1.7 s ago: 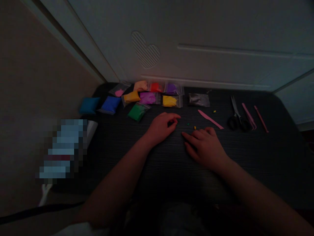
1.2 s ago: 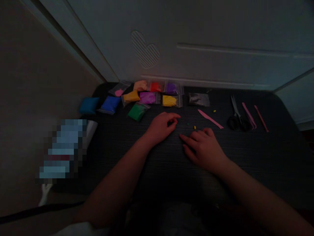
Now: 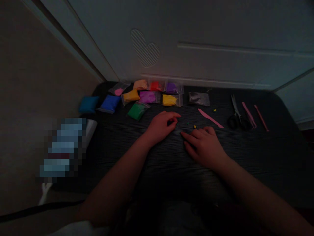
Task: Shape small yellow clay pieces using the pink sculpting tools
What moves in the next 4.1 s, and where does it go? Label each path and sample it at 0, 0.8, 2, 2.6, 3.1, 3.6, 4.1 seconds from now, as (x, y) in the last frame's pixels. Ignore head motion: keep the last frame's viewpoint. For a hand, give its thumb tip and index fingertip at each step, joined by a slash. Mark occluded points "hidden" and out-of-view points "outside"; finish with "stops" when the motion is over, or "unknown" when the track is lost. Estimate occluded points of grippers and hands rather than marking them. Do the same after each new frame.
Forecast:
left hand: (175, 123)/(181, 117) (175, 124)/(181, 118) (175, 124)/(181, 118) (180, 118)/(185, 112) unknown
right hand: (187, 143)/(182, 134) (187, 143)/(182, 134) (195, 135)/(193, 132) (199, 132)/(197, 129) unknown

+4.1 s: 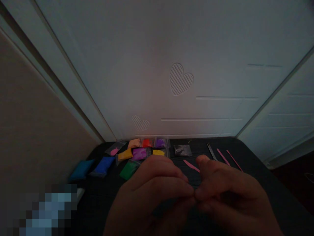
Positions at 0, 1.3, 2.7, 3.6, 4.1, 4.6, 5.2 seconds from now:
left hand: (187, 198)/(203, 197) (190, 204)/(200, 201) (193, 206)/(203, 202) (199, 209)/(203, 197) (193, 206)/(196, 194) (193, 192)/(197, 187) (191, 183)/(196, 182)
right hand: (197, 207)/(197, 203) (198, 203)/(198, 205) (201, 212)/(198, 208) (200, 205)/(201, 206) (202, 201)/(198, 200) (202, 189)/(194, 184) (205, 191)/(193, 182)

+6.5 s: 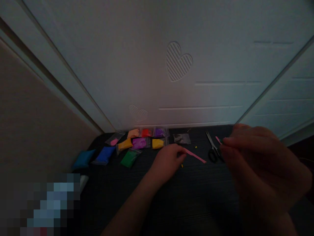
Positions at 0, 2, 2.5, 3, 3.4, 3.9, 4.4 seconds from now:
small yellow clay piece with green leaf: (182, 166) (191, 153) (178, 152) (181, 155) stops
tiny green clay piece: (221, 141) (225, 140) (193, 164) (189, 160) hidden hidden hidden
left hand: (186, 155)/(187, 155) (191, 156)/(190, 153) (180, 158)/(179, 150) (185, 160)/(183, 152) (186, 160)/(185, 153) (185, 156)/(184, 150) (185, 157)/(183, 149)
right hand: (223, 150)/(227, 139) (226, 150)/(233, 141) (200, 173)/(195, 169) (195, 171)/(190, 165) (193, 169)/(188, 163) (192, 167)/(188, 161) (192, 166)/(188, 159)

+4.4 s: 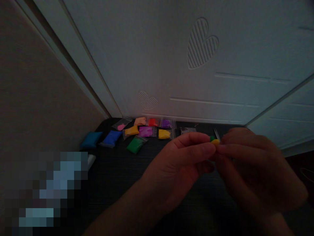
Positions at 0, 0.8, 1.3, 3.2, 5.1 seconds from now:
left hand: (214, 147)/(209, 139) (215, 146)/(210, 140) (221, 154)/(215, 144) (214, 149)/(216, 143) (222, 150)/(220, 145)
right hand: (214, 159)/(219, 149) (215, 158)/(223, 151) (234, 175)/(244, 165) (220, 165)/(221, 158) (220, 158)/(230, 143)

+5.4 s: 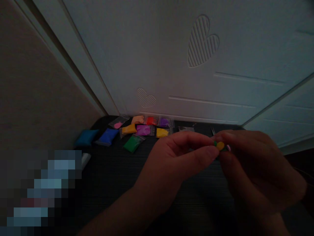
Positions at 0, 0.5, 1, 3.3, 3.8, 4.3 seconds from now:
small yellow clay piece with green leaf: (220, 146) (224, 146) (223, 145) (222, 145) (224, 149) (137, 96)
tiny green clay piece: (225, 149) (227, 151) hidden hidden (224, 147) (137, 91)
left hand: (219, 152)/(217, 144) (219, 158)/(221, 146) (213, 155)/(221, 146) (214, 153)/(221, 146) (225, 156)/(224, 150) (137, 106)/(134, 96)
right hand: (220, 156)/(224, 138) (227, 156)/(228, 143) (225, 154)/(225, 144) (222, 155)/(228, 144) unknown

